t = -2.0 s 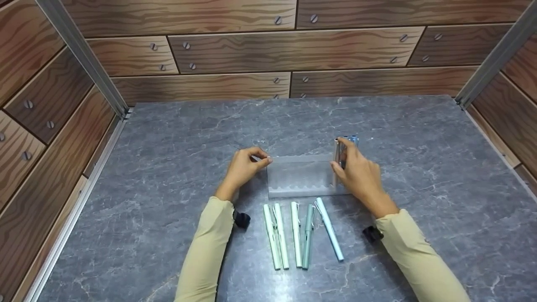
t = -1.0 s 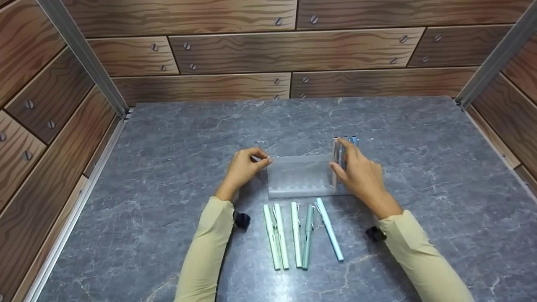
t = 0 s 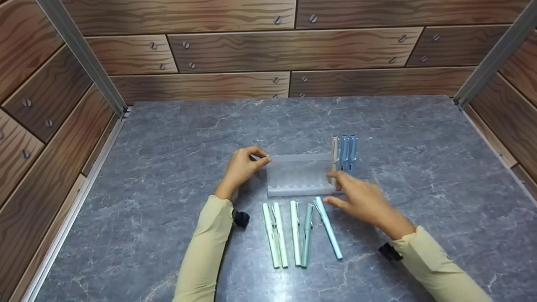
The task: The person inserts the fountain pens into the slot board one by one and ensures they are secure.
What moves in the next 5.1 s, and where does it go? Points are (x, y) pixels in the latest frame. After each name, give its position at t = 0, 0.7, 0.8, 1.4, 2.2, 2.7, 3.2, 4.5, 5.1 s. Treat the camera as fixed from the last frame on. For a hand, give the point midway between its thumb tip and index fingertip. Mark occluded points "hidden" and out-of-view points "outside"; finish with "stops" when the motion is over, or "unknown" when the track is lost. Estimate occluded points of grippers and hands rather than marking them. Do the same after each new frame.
light blue fountain pen: (328, 227) (328, 227) (328, 227) (328, 228) (337, 223) (336, 198) (332, 182) (331, 163) (328, 160)
right hand: (331, 190) (325, 210) (324, 210) (323, 211) (330, 206) (336, 182) (337, 166) (338, 152) (336, 150)

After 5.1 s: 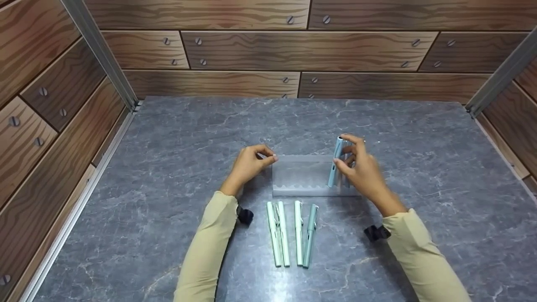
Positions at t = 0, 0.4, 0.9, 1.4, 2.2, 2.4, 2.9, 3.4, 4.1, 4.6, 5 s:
right hand: (344, 152) (341, 157) (340, 158) (339, 157) (339, 155) (339, 154) (338, 160) (335, 173) (325, 202) (322, 215) (322, 218)

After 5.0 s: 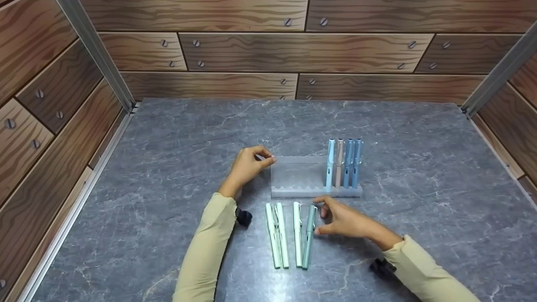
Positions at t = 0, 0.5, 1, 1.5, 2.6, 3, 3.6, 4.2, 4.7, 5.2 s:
dark teal-green fountain pen: (309, 237) (309, 237) (309, 236) (310, 236) (321, 227) (322, 219) (327, 214) (331, 202) (330, 184) (328, 173)
right hand: (321, 219) (320, 219) (319, 220) (320, 219) (328, 208) (332, 201) (335, 196) (338, 186) (339, 171) (337, 162)

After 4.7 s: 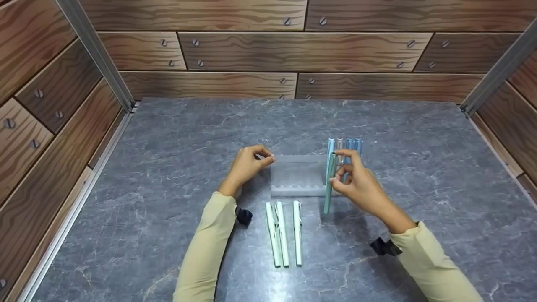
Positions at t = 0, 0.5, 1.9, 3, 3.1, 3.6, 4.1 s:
dark teal-green fountain pen: (330, 183) (328, 171) (322, 163) stops
right hand: (339, 170) (336, 161) (331, 155) (329, 154) (329, 154) (324, 169) (314, 188)

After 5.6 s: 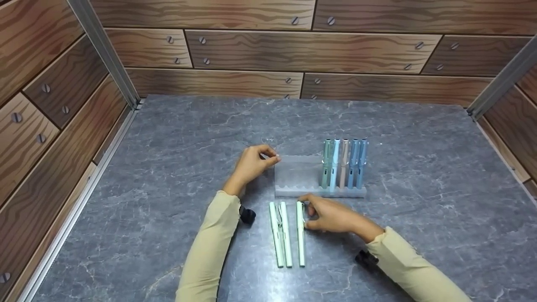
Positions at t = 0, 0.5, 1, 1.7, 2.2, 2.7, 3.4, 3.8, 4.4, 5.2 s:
pale mint-green fountain pen: (300, 234) (303, 233) (307, 227) (309, 222) (312, 215) (315, 203) (321, 184) (322, 176) (322, 168) (320, 164)
right hand: (308, 215) (311, 214) (311, 209) (315, 203) (319, 198) (325, 187) (331, 171) (331, 165) (332, 158) (329, 156)

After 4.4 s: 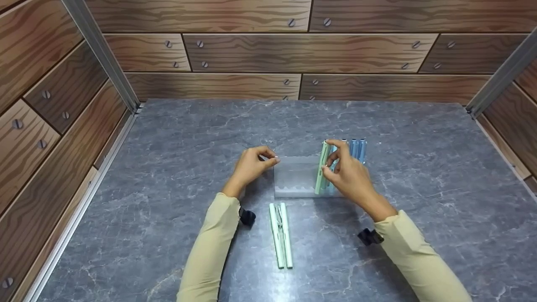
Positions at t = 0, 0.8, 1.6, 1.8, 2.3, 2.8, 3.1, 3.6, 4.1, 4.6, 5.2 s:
right hand: (330, 158) (328, 156) (325, 159) (325, 158) (324, 157) (325, 159) (320, 168) (309, 185) (298, 201) (292, 213) (288, 216)

